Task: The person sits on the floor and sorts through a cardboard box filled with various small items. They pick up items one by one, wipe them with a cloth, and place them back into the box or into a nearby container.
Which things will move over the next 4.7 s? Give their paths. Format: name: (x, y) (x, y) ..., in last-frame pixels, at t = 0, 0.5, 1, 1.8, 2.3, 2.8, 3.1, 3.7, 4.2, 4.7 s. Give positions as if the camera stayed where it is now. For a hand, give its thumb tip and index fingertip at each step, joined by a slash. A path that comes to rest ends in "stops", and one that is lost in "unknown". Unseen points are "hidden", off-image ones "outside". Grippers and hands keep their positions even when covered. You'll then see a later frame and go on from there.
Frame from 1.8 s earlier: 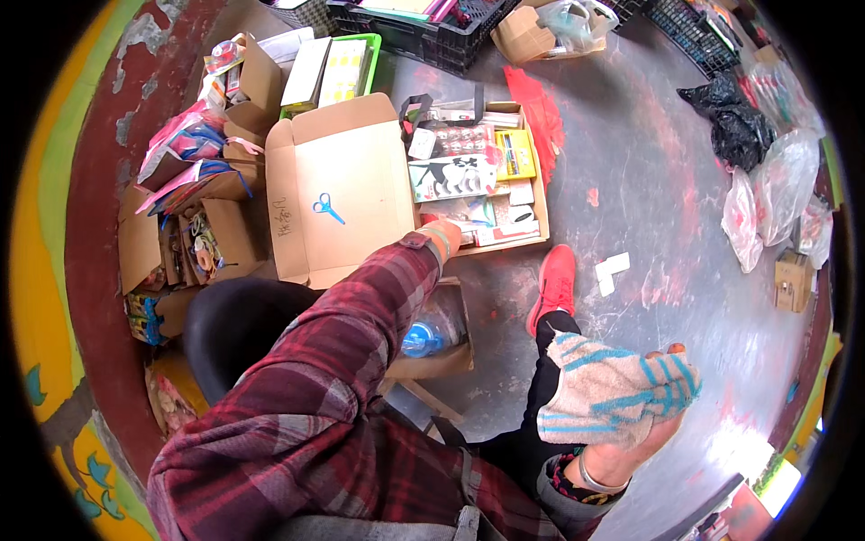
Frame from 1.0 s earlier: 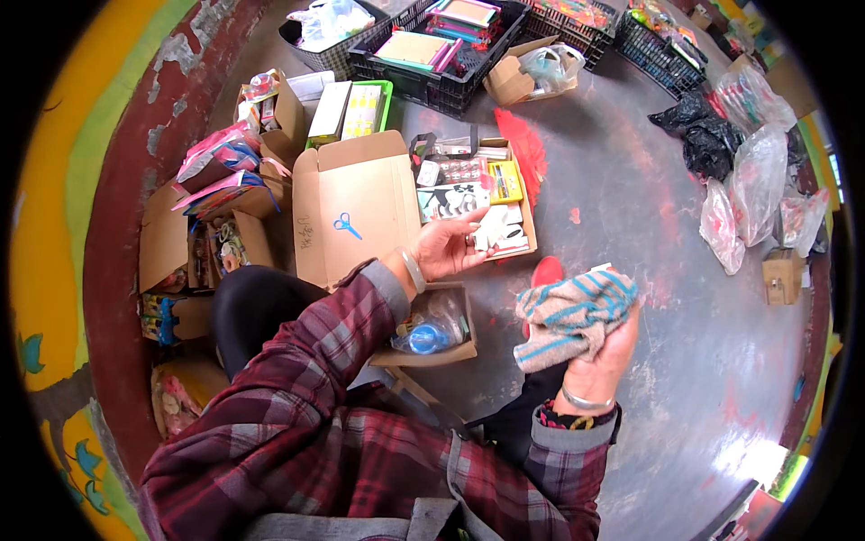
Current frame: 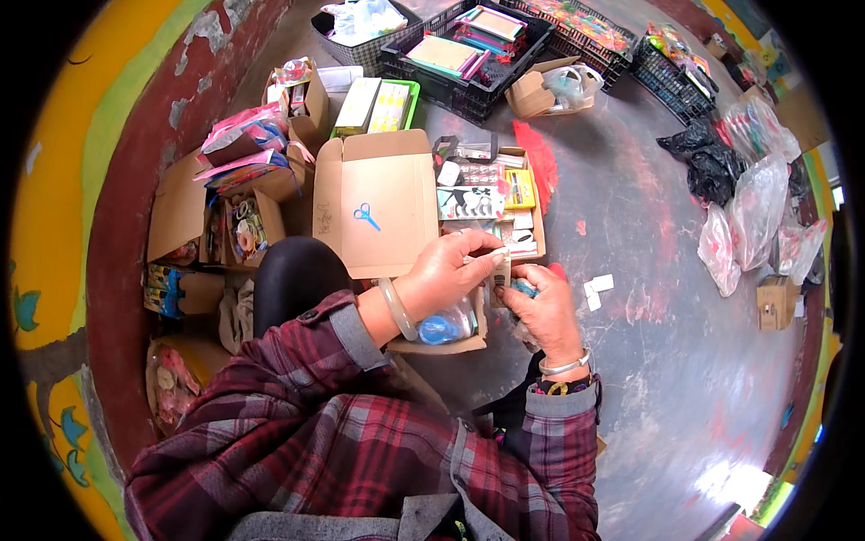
beige cloth with blue stripes: (522, 295) (531, 292) (514, 290) (498, 286) (511, 280) (485, 292) (500, 281) (499, 255) (503, 253) (515, 314)
small white carton: (499, 269) (509, 268) (490, 272) (484, 272) (490, 273) (488, 272) (486, 271) (481, 264) (488, 266) (504, 260)
left hand: (496, 257)/(500, 249) (496, 261)/(510, 256) (481, 255)/(489, 253) (468, 268)/(475, 258) (470, 266)/(479, 251) (466, 298)/(479, 287) (477, 273)/(480, 263) (474, 260)/(480, 249) (483, 280)/(486, 263) (471, 256)/(482, 246)
right hand: (502, 292)/(508, 275) (509, 293)/(518, 269) (485, 291)/(497, 265) (490, 287)/(493, 266) (492, 279)/(501, 262) (479, 291)/(492, 289) (495, 271)/(499, 278) (498, 274)/(498, 264) (490, 278)/(490, 270) (547, 250)/(526, 251)

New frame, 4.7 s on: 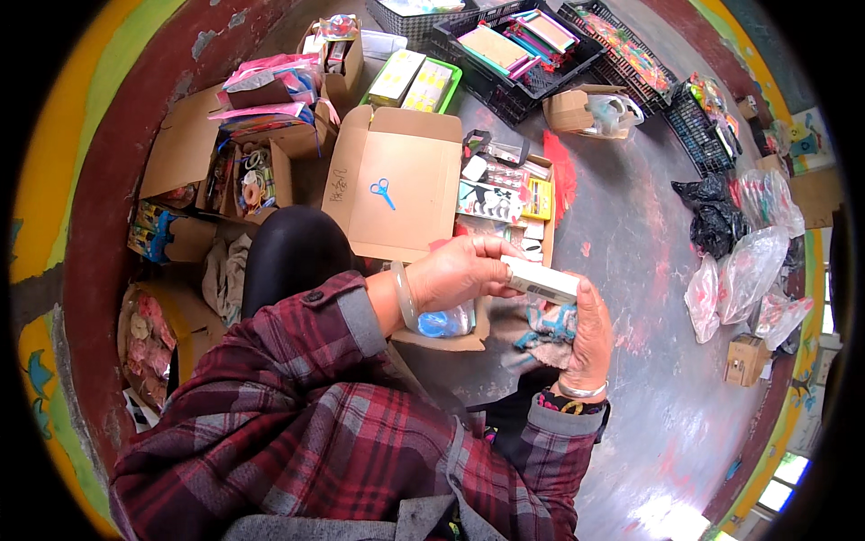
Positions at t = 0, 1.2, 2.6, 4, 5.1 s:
beige cloth with blue stripes: (541, 334) (531, 326) (545, 314) (562, 327) (555, 326)
small white carton: (542, 281) (540, 273) (513, 297) (582, 272) (576, 272)
cream lipstick tube: hidden hidden hidden (505, 237) (490, 250)
left hand: (513, 271)/(523, 263) (512, 258)/(511, 249) (498, 247)/(519, 257) (479, 220)/(510, 223) (502, 240)/(520, 199)
right hand: (587, 283)/(560, 275) (576, 280)/(555, 268) (515, 331)/(534, 302) (624, 291)/(603, 286) (615, 286)/(592, 283)

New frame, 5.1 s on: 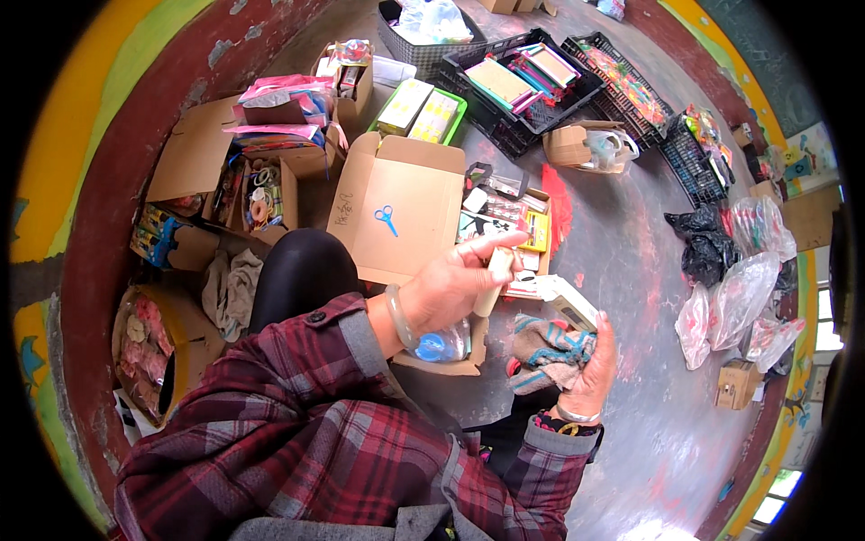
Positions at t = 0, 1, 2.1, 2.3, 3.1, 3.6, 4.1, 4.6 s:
beige cloth with blue stripes: (549, 352) (546, 353) (542, 354) (541, 355) (490, 345) (503, 371) (520, 375) (521, 374)
small white carton: (570, 302) (566, 302) (560, 302) (552, 309) (474, 359) (476, 354) (512, 354) (523, 352)
cream lipstick tube: (493, 280) (506, 288) (486, 264) (482, 258) (492, 265) (511, 290) (515, 295) (515, 297)
left hand: (505, 271)/(522, 233) (511, 282)/(527, 246) (480, 241)/(488, 239) (478, 237)/(483, 234) (485, 237)/(485, 232) (510, 289)/(524, 253) (516, 308)/(529, 281) (514, 304)/(524, 283)
right hand: (607, 315)/(585, 312) (607, 314)/(582, 308) (600, 313)/(578, 306) (597, 316)/(574, 308) (498, 328)/(498, 325) (506, 319)/(499, 308) (541, 319)/(519, 303) (555, 316)/(523, 306)

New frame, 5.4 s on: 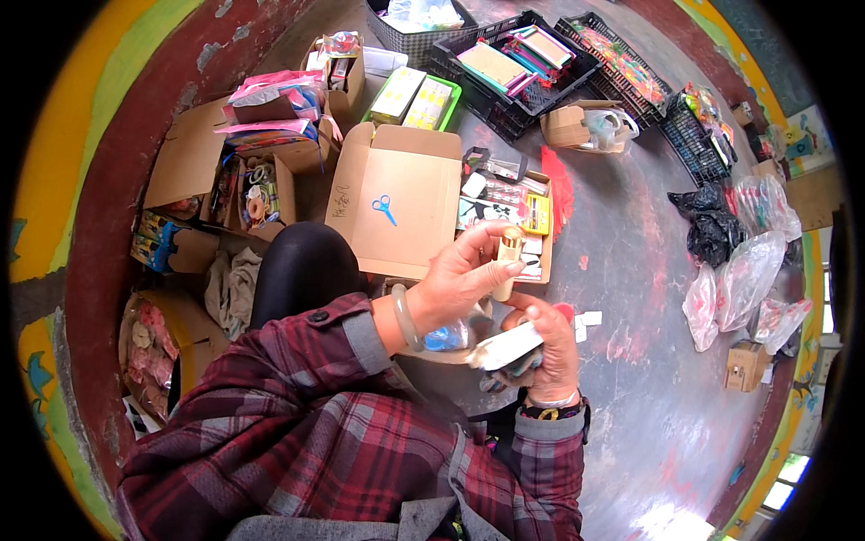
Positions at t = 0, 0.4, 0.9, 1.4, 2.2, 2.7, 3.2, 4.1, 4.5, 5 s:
beige cloth with blue stripes: (514, 368) (539, 373) (521, 364) (519, 340) (539, 347) (547, 340) (547, 357) (542, 340) (528, 354) (491, 339)
cream lipstick tube: (507, 264) (513, 289) (519, 297) (522, 301) (510, 301) (507, 289) (507, 292) (512, 294) (517, 306) (501, 289)
gold lipstick base: hidden hidden hidden hidden (547, 308) (569, 304) (588, 315) (552, 304) hidden hidden
left hand: (512, 271)/(519, 237) (515, 305)/(524, 277) (501, 302)/(523, 290) (498, 308)/(524, 290) (507, 312)/(522, 295) (506, 304)/(521, 287) (509, 312)/(525, 291) (509, 309)/(528, 290) (508, 315)/(524, 303) (495, 296)/(504, 282)
right hand: (533, 310)/(505, 299) (540, 318)/(542, 304) (536, 295)/(527, 300) (538, 299)/(528, 310) (549, 323)/(557, 301) (581, 317)/(586, 296) (599, 320)/(586, 298) (556, 320)/(567, 298) (531, 319)/(533, 292) (499, 295)/(515, 269)

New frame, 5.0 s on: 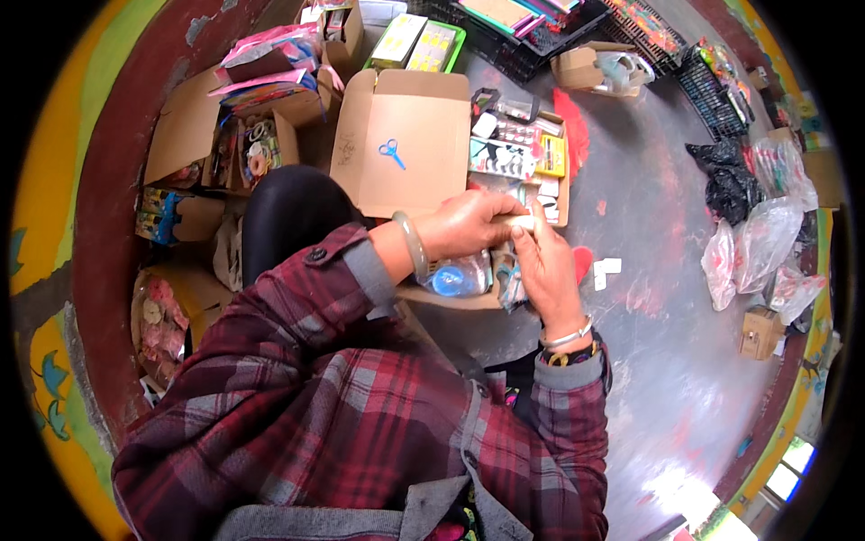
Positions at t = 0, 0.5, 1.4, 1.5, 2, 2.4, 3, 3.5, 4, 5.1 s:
beige cloth with blue stripes: (510, 277) (508, 293) (503, 296) (503, 297) (500, 298) (505, 290) (509, 296) (585, 233) (510, 221) (562, 275)
small white carton: hidden hidden (422, 241) (426, 240) (497, 249) (506, 244) (510, 247) (501, 229) (493, 252) (442, 247)
cream lipstick tube: (518, 223) (471, 172) (415, 147) (427, 146) (502, 209) (501, 204) hidden hidden hidden hidden
left hand: (512, 232)/(521, 217) (473, 181)/(480, 169) (409, 135)/(417, 128) (422, 134)/(430, 123) (503, 216)/(510, 187) (503, 205)/(506, 180) (513, 218)/(528, 212) (490, 199)/(516, 223) (499, 217)/(517, 242) (433, 257)/(430, 247)
right hand: (516, 228)/(532, 201) (500, 246)/(492, 237) (413, 249)/(426, 241) (420, 250)/(433, 237) (493, 268)/(502, 245) (501, 256)/(509, 237) (519, 238)/(510, 239) (603, 249)/(595, 222) (523, 217)/(524, 198) (619, 240)/(603, 228)

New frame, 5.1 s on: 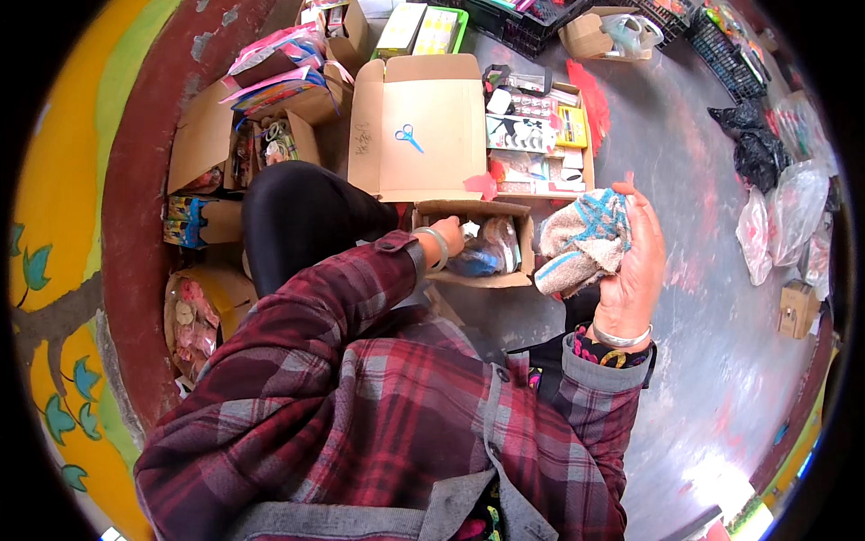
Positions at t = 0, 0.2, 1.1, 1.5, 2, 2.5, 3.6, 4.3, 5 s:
beige cloth with blue stripes: (582, 241) (575, 240) (561, 237) (561, 238) (573, 240) (594, 240) (581, 236) (606, 238) (630, 283)
left hand: (459, 238)/(456, 229) (447, 256)/(447, 250) (454, 252)/(466, 242) (444, 245)/(446, 243) (447, 268)/(448, 265) (439, 247)/(438, 246) (437, 261)/(436, 260) (445, 264)/(445, 261) (487, 166)/(487, 168)
right hand: (640, 198)/(621, 187) (628, 198)/(608, 183) (607, 193)/(586, 184) (606, 191)/(583, 183) (630, 199)/(607, 185) (656, 202)/(636, 186) (640, 197)/(615, 179) (666, 206)/(646, 186) (699, 269)/(680, 250)

